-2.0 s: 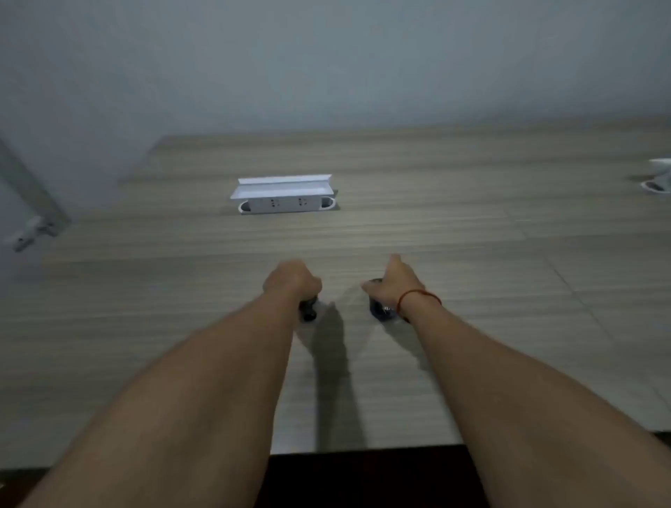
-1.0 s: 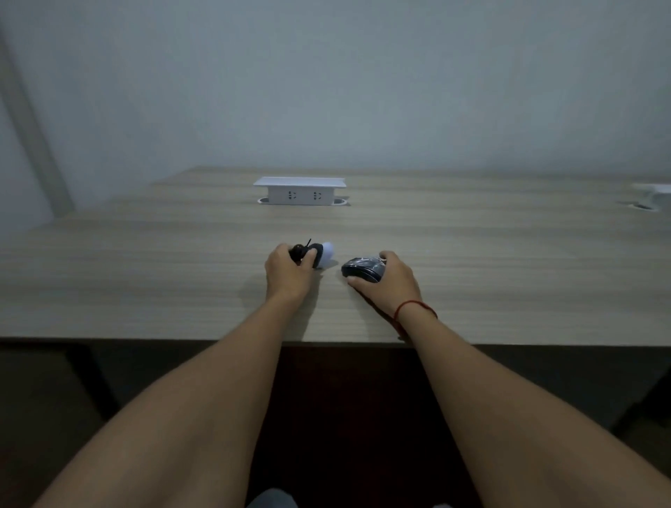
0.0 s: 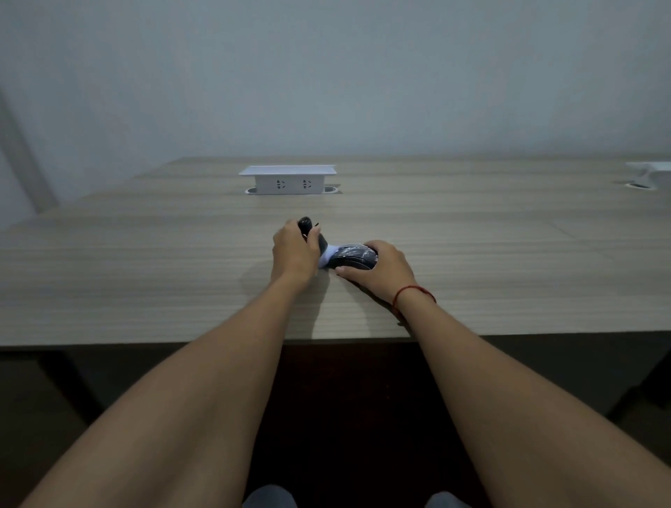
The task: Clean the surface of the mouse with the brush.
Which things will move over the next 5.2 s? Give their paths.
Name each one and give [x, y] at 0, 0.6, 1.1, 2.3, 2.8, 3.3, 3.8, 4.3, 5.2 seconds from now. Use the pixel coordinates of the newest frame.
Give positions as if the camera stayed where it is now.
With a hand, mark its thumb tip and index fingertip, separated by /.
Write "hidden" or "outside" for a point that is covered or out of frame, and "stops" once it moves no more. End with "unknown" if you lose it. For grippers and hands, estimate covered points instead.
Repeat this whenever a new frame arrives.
black brush with white bristles: [319, 242] [314, 243] [329, 236] [324, 236] [321, 234] [317, 237] [336, 234] [326, 240] [327, 243]
left hand: [314, 221]/[303, 229] [307, 224]/[296, 232] [328, 221]/[314, 225] [317, 221]/[310, 224] [315, 218]/[309, 222] [312, 221]/[305, 223] [333, 218]/[323, 221] [322, 225]/[316, 229] [325, 227]/[314, 232]
right hand: [337, 270]/[357, 252] [337, 270]/[355, 253] [337, 271]/[359, 252] [341, 268]/[366, 246] [345, 270]/[371, 238] [342, 273]/[367, 242] [345, 268]/[365, 257] [345, 266]/[367, 255] [392, 251]/[397, 244]

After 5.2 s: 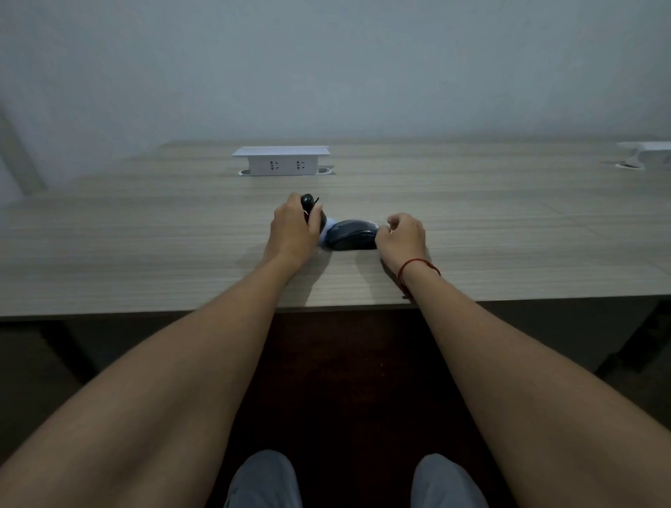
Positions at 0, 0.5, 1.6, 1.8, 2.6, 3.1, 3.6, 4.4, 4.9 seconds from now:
black brush with white bristles: [320, 218] [333, 203] [317, 208] [324, 227] [342, 209] [333, 211] [327, 219] [326, 221] [335, 213]
left hand: [318, 202]/[306, 207] [328, 186]/[321, 194] [312, 193]/[307, 200] [322, 210]/[317, 223] [337, 191]/[328, 197] [331, 195]/[322, 202] [326, 205]/[317, 211] [325, 205]/[320, 213] [331, 195]/[325, 210]
right hand: [383, 226]/[388, 220] [345, 224]/[363, 232] [344, 227]/[367, 214] [330, 238]/[371, 214] [338, 245]/[359, 230] [341, 246]/[365, 225] [346, 243]/[371, 218] [342, 243]/[365, 228] [361, 226]/[366, 235]

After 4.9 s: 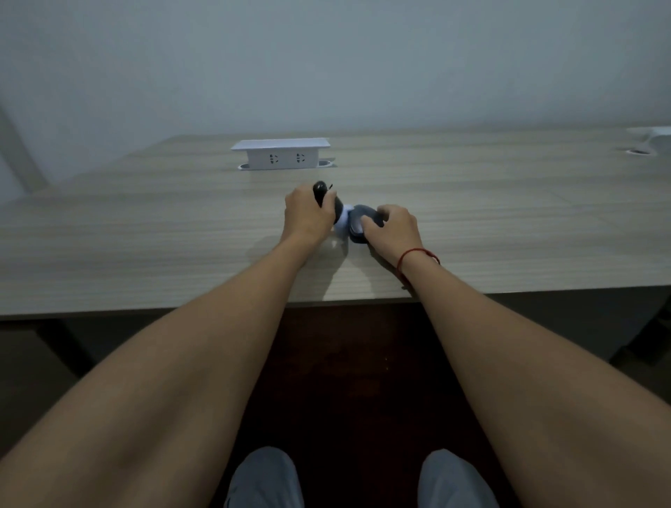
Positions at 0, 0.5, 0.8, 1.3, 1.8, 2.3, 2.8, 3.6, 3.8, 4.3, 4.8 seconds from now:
black computer mouse: [365, 223] [366, 222] [359, 223] [366, 219] [363, 218] [351, 227] [350, 227] [348, 228] [353, 225] [363, 229] [365, 226]
black brush with white bristles: [334, 205] [338, 207] [325, 202] [334, 223] [321, 213] [320, 213] [325, 194] [305, 213] [312, 211] [335, 192] [344, 206]
left hand: [330, 187]/[325, 203] [330, 185]/[323, 202] [316, 184]/[310, 198] [327, 205]/[329, 220] [311, 193]/[306, 202] [316, 195]/[306, 201] [321, 174]/[313, 184] [304, 197]/[296, 201] [308, 194]/[301, 200] [334, 172]/[325, 190] [344, 184]/[328, 197]
right hand: [361, 219]/[367, 228] [362, 217]/[368, 219] [354, 215]/[367, 213] [359, 217]/[374, 214] [341, 221]/[375, 218] [340, 240]/[362, 222] [342, 241]/[365, 208] [343, 242]/[358, 212] [354, 238]/[359, 216] [360, 215]/[367, 211] [342, 237]/[360, 215]

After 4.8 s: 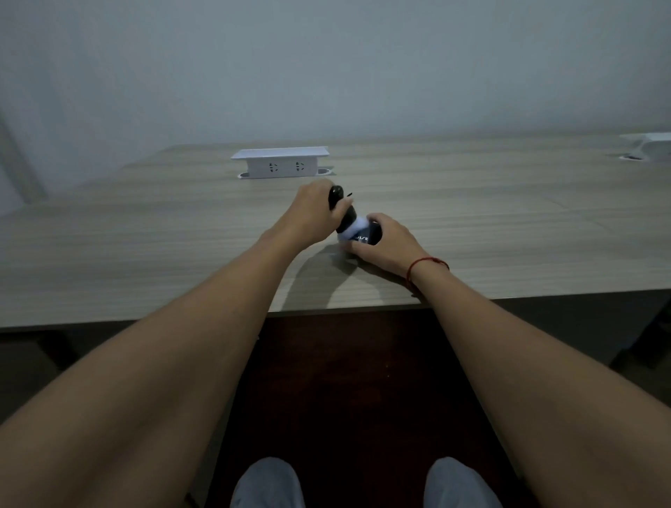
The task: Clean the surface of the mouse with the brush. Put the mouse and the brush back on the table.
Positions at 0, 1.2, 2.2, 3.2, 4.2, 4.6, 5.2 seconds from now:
black brush with white bristles: [346, 215] [329, 225] [337, 210] [330, 226] [337, 210] [343, 210] [324, 218]
left hand: [346, 193]/[330, 206] [325, 207]/[316, 221] [335, 195]/[326, 206] [330, 205]/[320, 218] [335, 194]/[323, 200] [340, 189]/[326, 194] [322, 202]/[307, 210]
right hand: [344, 245]/[361, 223] [353, 225]/[362, 241] [361, 222]/[363, 237] [364, 222]/[357, 234] [339, 238]/[375, 207] [348, 238]/[376, 204] [346, 238]/[372, 205]

